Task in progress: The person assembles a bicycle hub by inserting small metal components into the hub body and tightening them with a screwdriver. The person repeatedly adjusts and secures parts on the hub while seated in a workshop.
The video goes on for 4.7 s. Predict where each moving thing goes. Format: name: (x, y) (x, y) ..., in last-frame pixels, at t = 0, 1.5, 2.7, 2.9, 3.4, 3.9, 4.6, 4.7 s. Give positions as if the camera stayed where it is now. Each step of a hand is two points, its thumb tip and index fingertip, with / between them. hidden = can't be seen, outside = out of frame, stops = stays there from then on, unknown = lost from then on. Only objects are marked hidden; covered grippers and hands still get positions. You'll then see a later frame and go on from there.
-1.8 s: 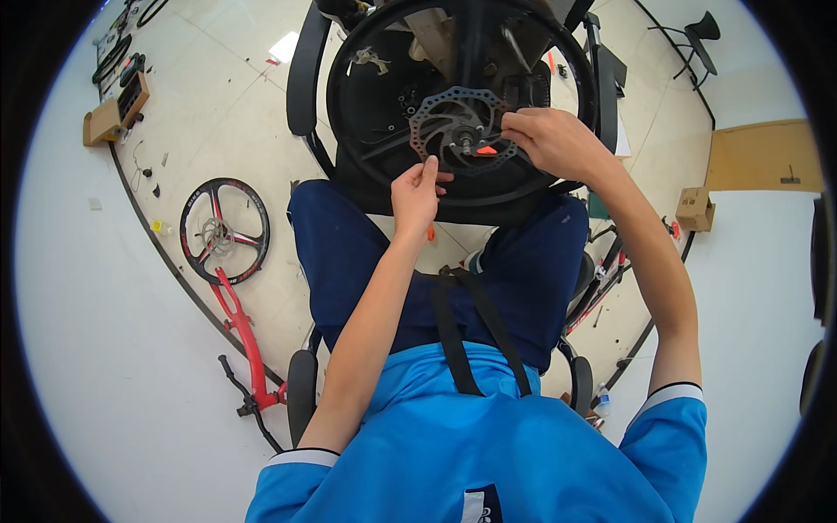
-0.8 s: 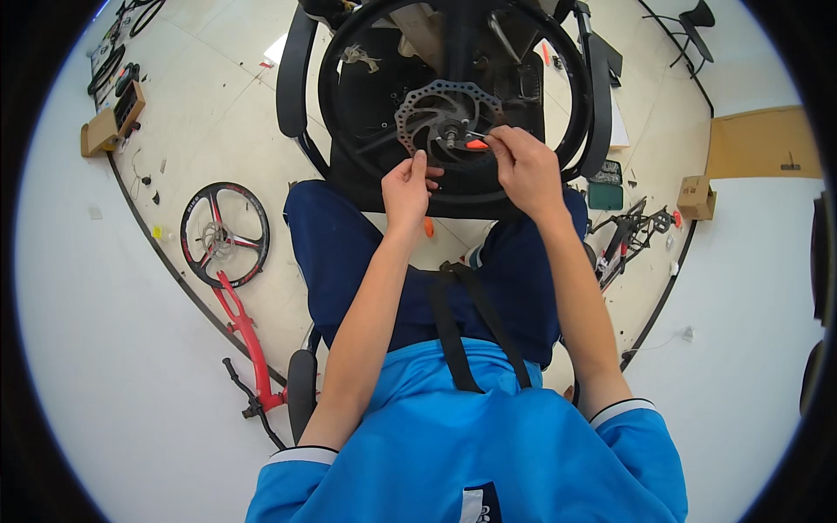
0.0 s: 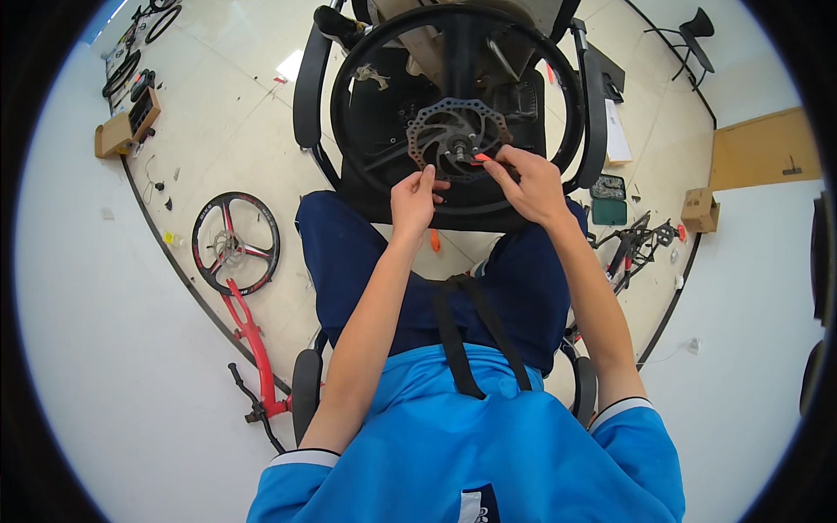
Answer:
L-shaped hex key: (481, 161) (488, 150) (474, 181) (496, 169) (494, 159) (497, 161) (483, 173) (483, 171)
left hand: (432, 165)/(444, 180) (476, 154)/(486, 158) (471, 168)/(475, 173) (477, 163)/(486, 169) (474, 152)/(484, 157) stops
right hand: (490, 166)/(500, 166) (498, 152)/(514, 147) (476, 194)/(474, 189) (513, 177)/(513, 173) (513, 164)/(516, 161) (510, 166)/(519, 167) (488, 179)/(494, 191) (486, 179)/(491, 191)

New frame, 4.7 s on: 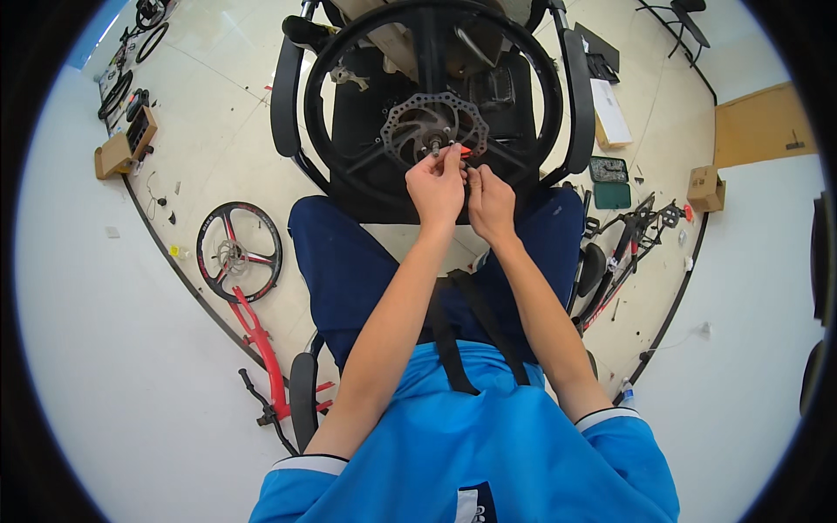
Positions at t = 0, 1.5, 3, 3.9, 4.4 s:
L-shaped hex key: (467, 165) (440, 159) (433, 176) (428, 230) (448, 211)
left hand: (456, 146)/(460, 152) (421, 154)/(428, 161) (438, 103)/(420, 95) (402, 154)/(395, 156) (432, 193)/(435, 186)
right hand: (470, 172)/(477, 184) (452, 163)/(469, 168) (430, 182)/(435, 201) (431, 239)/(455, 267) (452, 218)/(484, 250)

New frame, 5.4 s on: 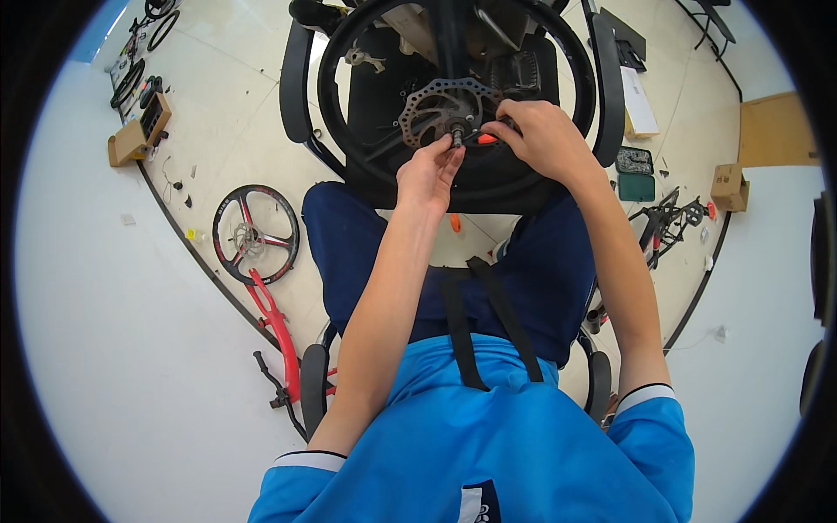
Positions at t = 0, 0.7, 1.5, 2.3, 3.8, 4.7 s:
L-shaped hex key: (472, 135) (470, 162) (503, 227) (490, 222) (489, 193) (482, 192)
left hand: (446, 137)/(447, 138) (445, 139)/(447, 141) (451, 183)/(439, 178) (449, 198)/(451, 199) (462, 148)/(469, 147) (455, 144)/(462, 147)
right hand: (490, 127)/(511, 127) (476, 171)/(491, 182) (515, 236)/(517, 246) (503, 229)/(502, 245) (480, 182)/(480, 168) (471, 178)/(472, 162)

